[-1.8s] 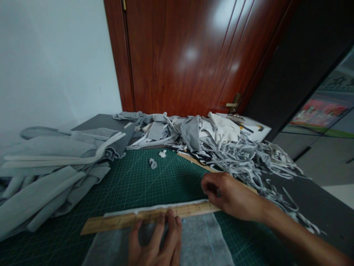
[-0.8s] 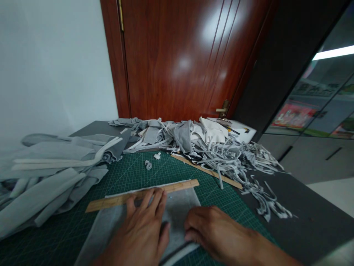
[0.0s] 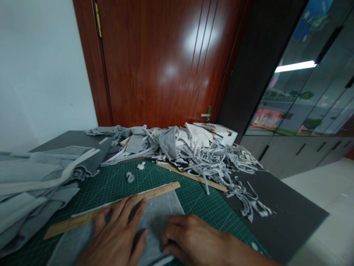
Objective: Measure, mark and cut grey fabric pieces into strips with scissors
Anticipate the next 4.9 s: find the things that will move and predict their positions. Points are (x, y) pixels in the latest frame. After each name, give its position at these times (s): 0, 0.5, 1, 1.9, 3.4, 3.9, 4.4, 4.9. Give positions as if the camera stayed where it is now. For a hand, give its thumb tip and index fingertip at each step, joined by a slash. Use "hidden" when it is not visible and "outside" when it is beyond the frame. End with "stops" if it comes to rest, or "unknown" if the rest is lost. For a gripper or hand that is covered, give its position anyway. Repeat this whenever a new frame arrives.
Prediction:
wooden ruler: (119, 208) (120, 209) (124, 207) (143, 206) stops
bunch of grey and white fabric pieces: (36, 186) (36, 186) (36, 186) (36, 186) outside (42, 189) (71, 172) (96, 157)
left hand: (141, 230)/(148, 206) (137, 235)/(146, 209) (140, 239)/(146, 209) (146, 249)/(146, 221) outside unknown
right hand: (163, 257)/(164, 251) (160, 222)/(158, 227) (149, 229)/(154, 233) (154, 223)/(157, 228) (154, 221)/(159, 230) (156, 221)/(158, 230) stops

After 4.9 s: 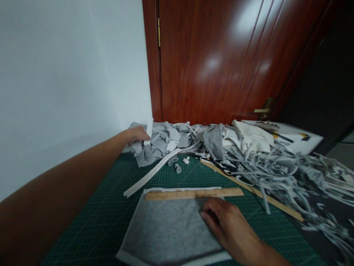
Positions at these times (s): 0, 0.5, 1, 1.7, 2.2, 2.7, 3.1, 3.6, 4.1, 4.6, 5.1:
wooden ruler: (194, 194) (194, 194) (194, 194) (194, 194) (194, 194) (192, 194) (192, 193) (189, 187) (188, 202) (213, 251) (197, 253)
bunch of grey and white fabric pieces: (155, 143) (147, 142) (147, 140) (147, 139) (147, 140) (149, 143) stops
pink tailor's chalk: hidden hidden hidden hidden hidden (193, 214) (193, 219) (192, 221) (190, 220) (186, 223) (186, 223)
left hand: (155, 134)/(150, 129) (164, 147)/(162, 144) (160, 158)/(172, 155) (163, 160)/(160, 159) (168, 154)/(168, 156) (190, 221)/(190, 224) (187, 226)/(191, 229) (187, 226)/(192, 231) (188, 224)/(194, 222) (185, 263)/(193, 221) outside/(196, 205)
right hand: (205, 212)/(207, 221) (205, 213)/(206, 221) (205, 212)/(206, 220) (205, 212)/(205, 220) (212, 193)/(206, 193) (206, 195)/(199, 195) (203, 193)/(201, 194) (201, 186)/(200, 187) (209, 204)/(200, 203) outside/(212, 251) (207, 233)/(213, 239)

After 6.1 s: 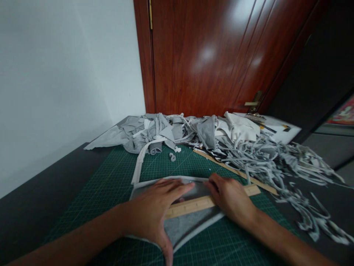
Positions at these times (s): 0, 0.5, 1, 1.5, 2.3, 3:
wooden ruler: (206, 202) (192, 211) (191, 207) (190, 211) (190, 213) (195, 206)
grey fabric panel with white trim: (180, 214) (174, 209) (179, 206) (177, 210) stops
left hand: outside/(193, 186) (181, 227)/(192, 202) (176, 224)/(192, 229) (148, 248)/(150, 262) (144, 242)/(145, 252) (169, 221)/(181, 215)
right hand: (209, 182)/(210, 188) (194, 233)/(189, 242) (189, 245)/(194, 257) (194, 244)/(190, 253) (158, 264)/(159, 256) outside/(137, 255)

